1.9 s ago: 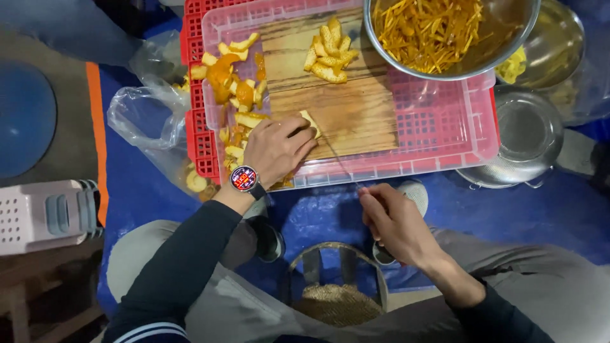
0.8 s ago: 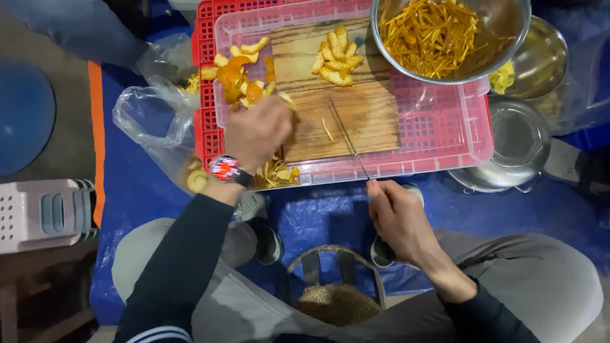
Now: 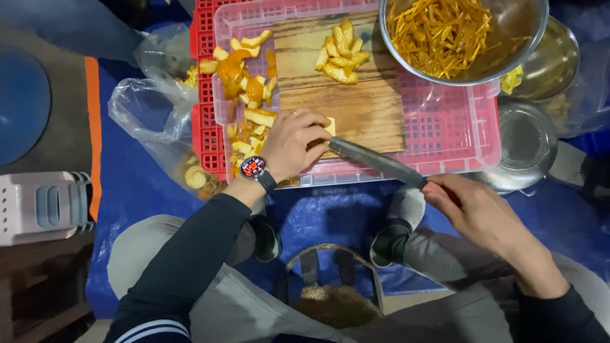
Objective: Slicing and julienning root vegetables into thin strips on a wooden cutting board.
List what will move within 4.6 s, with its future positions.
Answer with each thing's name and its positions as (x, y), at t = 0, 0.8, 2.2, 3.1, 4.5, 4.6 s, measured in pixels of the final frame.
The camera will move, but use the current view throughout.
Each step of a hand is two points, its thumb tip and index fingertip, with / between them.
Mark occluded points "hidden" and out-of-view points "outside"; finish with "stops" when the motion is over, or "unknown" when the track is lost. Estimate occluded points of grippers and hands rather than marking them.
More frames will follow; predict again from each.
knife with red handle: (396, 170) (394, 153) (382, 140) (388, 136) (396, 143) (398, 141)
left hand: (328, 144)/(329, 140) (329, 153)/(330, 124) (328, 152)/(326, 124) (332, 141)/(326, 119) (328, 137)/(326, 109) (324, 132)/(327, 115)
right hand: (428, 193)/(427, 195) (428, 174)/(429, 157) (408, 160)/(410, 145) (418, 158)/(418, 141) (428, 162)/(432, 153) (429, 159)/(432, 151)

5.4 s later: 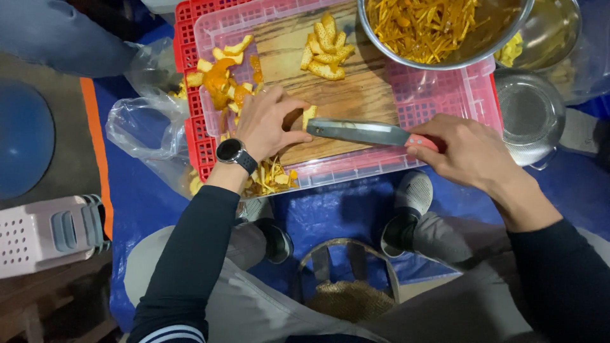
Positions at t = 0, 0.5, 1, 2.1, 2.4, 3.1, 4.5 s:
knife with red handle: (376, 134) (369, 132) (368, 128) (379, 110) (391, 101) (383, 104) (343, 148)
pale yellow citrus peel piece: hidden hidden hidden hidden hidden (249, 37) (314, 120)
left hand: (313, 138)/(308, 107) (314, 142)/(303, 109) (314, 142)/(303, 108) (235, 143)/(253, 140) (312, 123)/(298, 110) (250, 52)/(252, 53) (315, 123)/(311, 120)
right hand: (409, 148)/(410, 135) (400, 152)/(397, 136) (399, 146)/(397, 130) (407, 132)/(412, 123) (423, 127)/(429, 117) (416, 125)/(418, 134) (363, 172)/(363, 195)

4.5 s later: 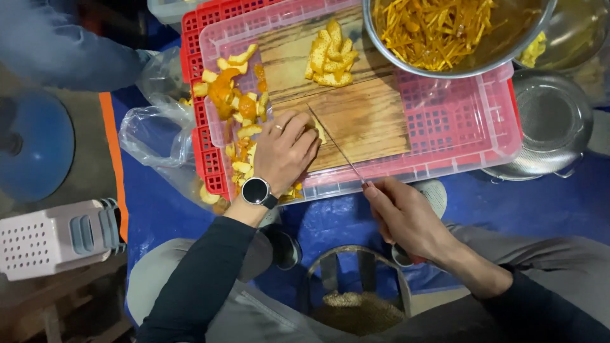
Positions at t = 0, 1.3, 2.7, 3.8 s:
knife with red handle: (348, 162) (354, 189) (393, 156) (381, 143)
left hand: (320, 135)/(315, 132) (314, 139)/(308, 132) (318, 152)/(320, 126) (320, 153)/(318, 126)
right hand: (369, 188)/(370, 212) (375, 220)/(371, 239) (432, 176)/(433, 159) (414, 159)/(419, 144)

